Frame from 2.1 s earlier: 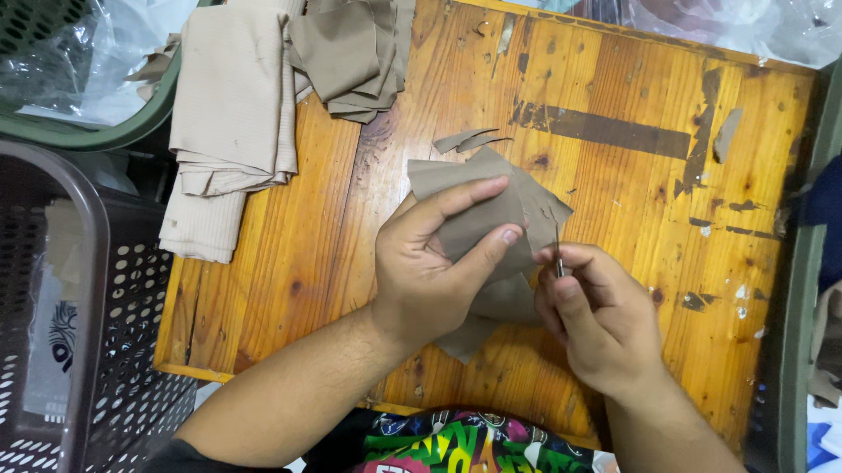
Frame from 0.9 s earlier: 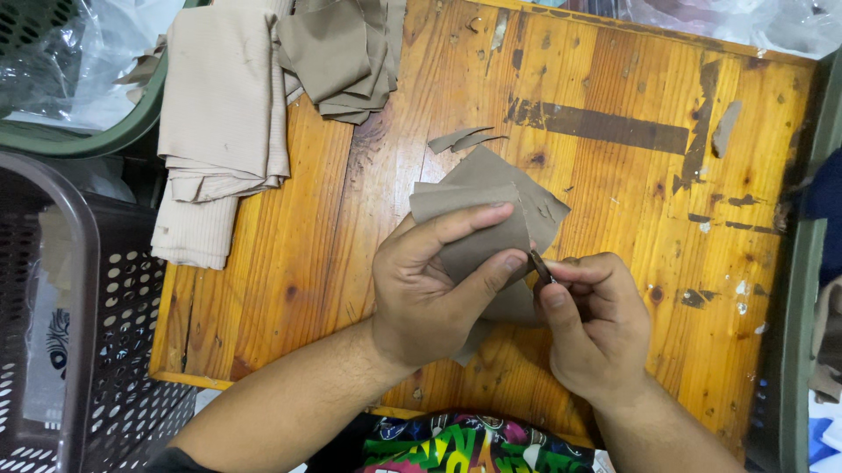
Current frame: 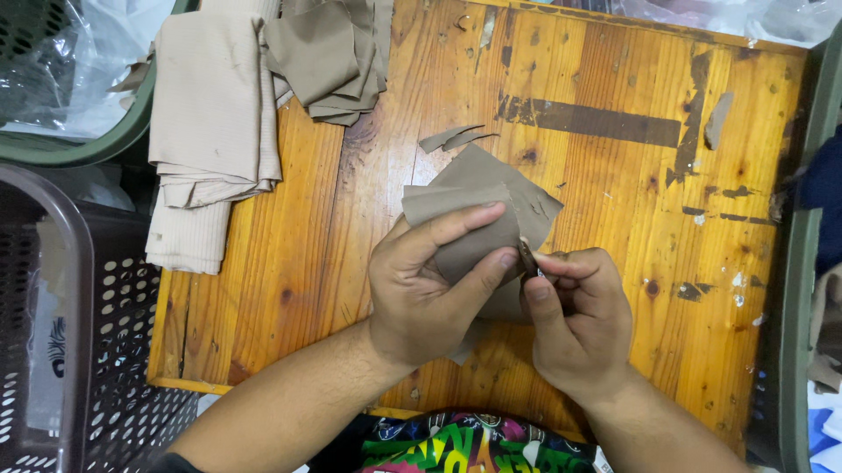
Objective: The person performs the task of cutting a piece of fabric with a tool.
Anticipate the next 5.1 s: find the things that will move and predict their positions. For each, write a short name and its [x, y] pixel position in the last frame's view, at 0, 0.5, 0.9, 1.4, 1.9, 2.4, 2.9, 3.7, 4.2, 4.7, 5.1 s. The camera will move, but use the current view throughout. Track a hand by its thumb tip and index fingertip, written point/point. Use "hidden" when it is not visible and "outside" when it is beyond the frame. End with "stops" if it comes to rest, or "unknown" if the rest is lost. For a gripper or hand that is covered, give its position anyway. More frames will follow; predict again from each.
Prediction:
small taupe fabric piece: [471, 243] [469, 244] [470, 243] [469, 244] [477, 254] [481, 254] [482, 253] [480, 248] [484, 254] [489, 255] [492, 255]
left hand: [506, 250]/[494, 212] [506, 250]/[493, 212] [505, 246]/[489, 207] [505, 246]/[492, 210] [516, 252]/[508, 224] [516, 252]/[508, 220] [516, 255]/[505, 220] [513, 251]/[501, 215] [519, 258]/[512, 218] [526, 259]/[518, 224] [528, 261]/[517, 222]
right hand: [538, 285]/[542, 268] [535, 283]/[541, 268] [541, 284]/[544, 266] [551, 279]/[541, 270] [552, 278]/[543, 267] [543, 275]/[541, 266] [543, 281]/[543, 268] [551, 281]/[547, 267] [556, 276]/[545, 267] [550, 276]/[546, 265] [548, 277]/[547, 270]

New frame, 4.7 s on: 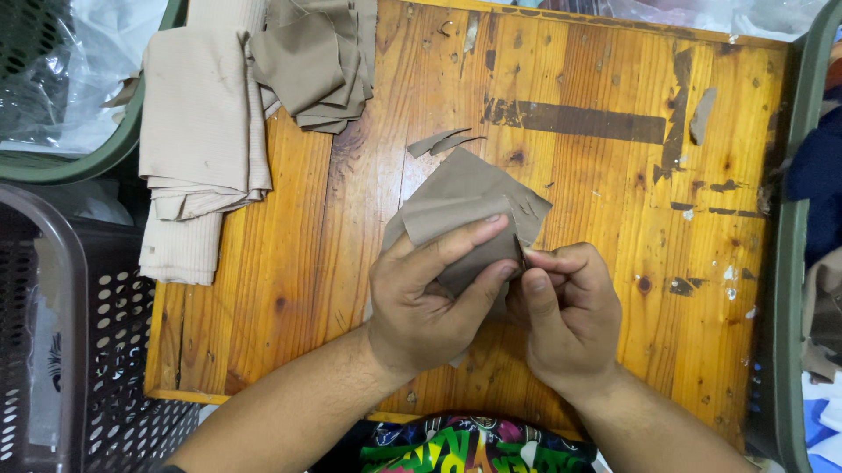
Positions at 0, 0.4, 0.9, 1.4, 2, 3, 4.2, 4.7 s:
small taupe fabric piece: [471, 258] [474, 257] [468, 249] [439, 222] [446, 232] [454, 235] [448, 232] [465, 242]
small dark thread snips: [522, 256] [523, 257] [549, 275] [512, 264] [511, 262] [512, 255] [518, 258] [520, 252]
left hand: [507, 260]/[497, 225] [510, 262]/[496, 224] [495, 254]/[488, 214] [477, 237]/[446, 187] [485, 243]/[454, 192] [490, 249]/[462, 201] [483, 241]/[456, 191] [498, 255]/[478, 208]
right hand: [536, 275]/[532, 265] [533, 277]/[533, 270] [517, 270]/[522, 268] [530, 284]/[511, 274] [527, 279]/[509, 276] [520, 273]/[507, 272] [527, 272]/[512, 281] [528, 269]/[514, 276]

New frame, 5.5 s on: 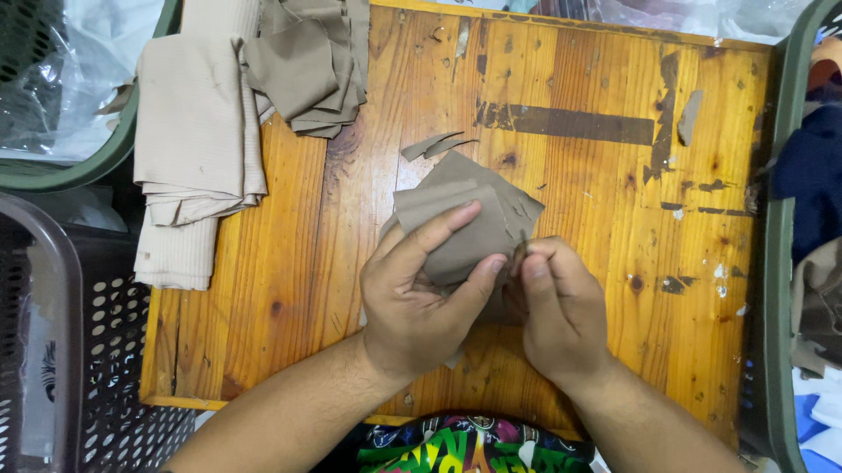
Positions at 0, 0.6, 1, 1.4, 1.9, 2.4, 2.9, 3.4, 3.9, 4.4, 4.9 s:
small taupe fabric piece: [463, 242] [460, 245] [469, 253] [469, 252] [469, 253] [472, 256] [478, 257] [479, 254] [467, 246] [446, 239] [446, 243]
small dark thread snips: [524, 248] [512, 259] [519, 252] [518, 251] [520, 252] [525, 256] [525, 253] [560, 267] [561, 275] [510, 269] [511, 268]
left hand: [494, 256]/[470, 208] [485, 249]/[471, 215] [494, 256]/[484, 223] [496, 257]/[483, 223] [496, 260]/[483, 223] [501, 264]/[491, 227] [503, 263]/[494, 230] [500, 264]/[494, 225] [498, 253]/[486, 216] [479, 241]/[460, 205] [479, 246]/[461, 209]
right hand: [536, 260]/[516, 279] [529, 268]/[510, 287] [532, 265]/[511, 282] [529, 266]/[513, 276] [532, 265]/[515, 284] [537, 266]/[516, 288] [537, 267]/[519, 284] [524, 264]/[527, 250] [520, 271]/[522, 262] [525, 283]/[515, 310] [524, 278]/[516, 308]

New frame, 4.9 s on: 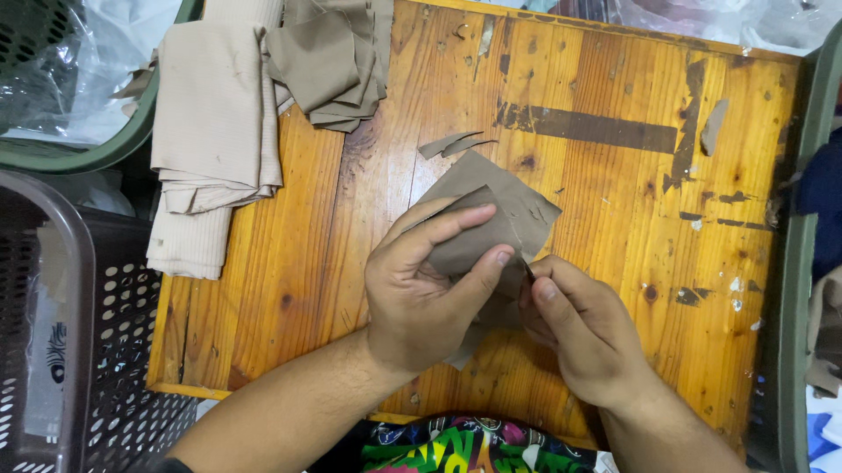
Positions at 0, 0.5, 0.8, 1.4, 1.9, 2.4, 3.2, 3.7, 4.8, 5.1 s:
small taupe fabric piece: [468, 244] [474, 249] [476, 250] [475, 250] [474, 250] [480, 259] [480, 254] [481, 260] [488, 264] [489, 264]
left hand: [502, 249]/[486, 210] [510, 252]/[497, 218] [509, 255]/[499, 218] [510, 253]/[497, 216] [507, 251]/[497, 217] [516, 260]/[510, 229] [514, 258]/[506, 223] [519, 264]/[514, 233] [525, 267]/[523, 237] [525, 267]/[523, 237]
right hand: [544, 283]/[533, 313] [541, 278]/[528, 296] [539, 280]/[530, 296] [537, 279]/[525, 296] [539, 282]/[524, 299] [542, 278]/[534, 303] [545, 280]/[532, 308] [545, 278]/[534, 306] [548, 277]/[532, 295] [547, 279]/[535, 297]

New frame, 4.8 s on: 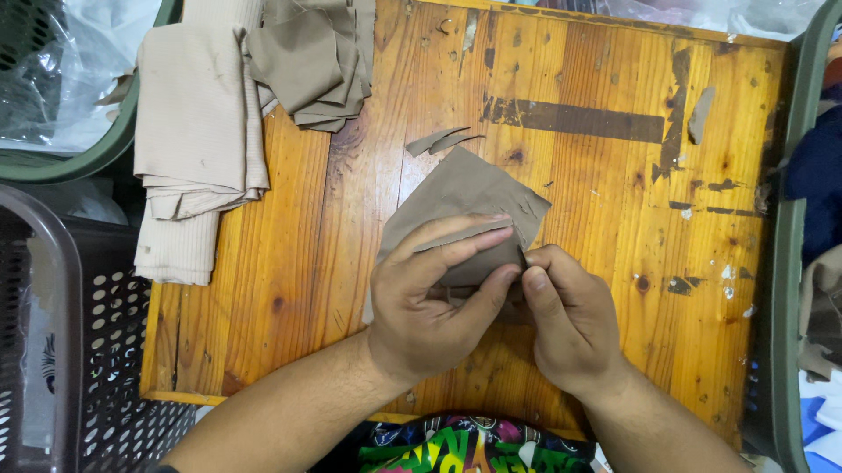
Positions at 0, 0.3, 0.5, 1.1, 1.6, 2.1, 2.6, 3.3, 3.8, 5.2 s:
left hand: [510, 263]/[506, 233] [510, 263]/[506, 233] [511, 265]/[506, 235] [510, 265]/[504, 234] [511, 267]/[508, 241] [515, 270]/[517, 242] [517, 271]/[518, 242] [495, 259]/[494, 248] [509, 275]/[469, 194] [495, 265]/[453, 201]
right hand: [535, 272]/[522, 291] [535, 274]/[524, 293] [534, 275]/[524, 294] [536, 274]/[525, 296] [538, 274]/[528, 299] [540, 273]/[530, 297] [538, 272]/[524, 293] [528, 283]/[519, 289] [534, 288]/[526, 280] [527, 292]/[519, 281]

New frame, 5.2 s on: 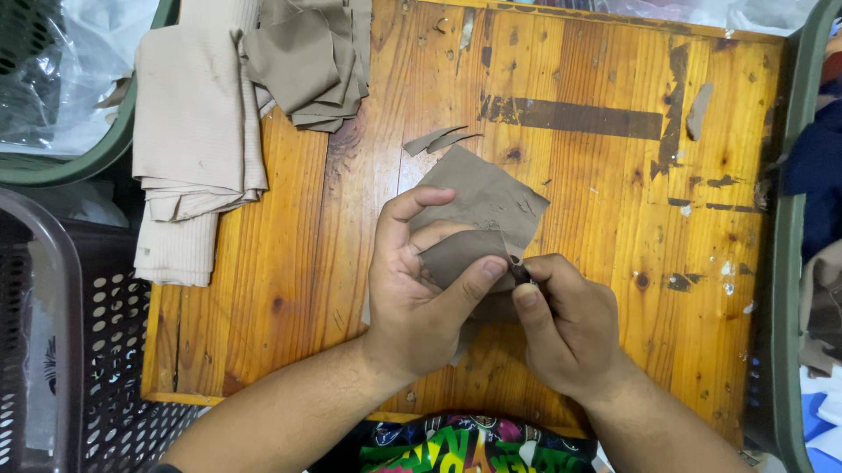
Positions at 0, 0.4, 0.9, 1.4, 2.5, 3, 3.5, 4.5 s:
small taupe fabric piece: [462, 255] [462, 255] [460, 255] [459, 256] [464, 264] [465, 262] [465, 261] [470, 270]
left hand: [494, 264]/[452, 201] [495, 265]/[453, 202] [495, 266]/[450, 200] [491, 264]/[450, 198] [501, 268]/[462, 205] [500, 266]/[463, 204] [500, 266]/[483, 223] [505, 269]/[508, 256]

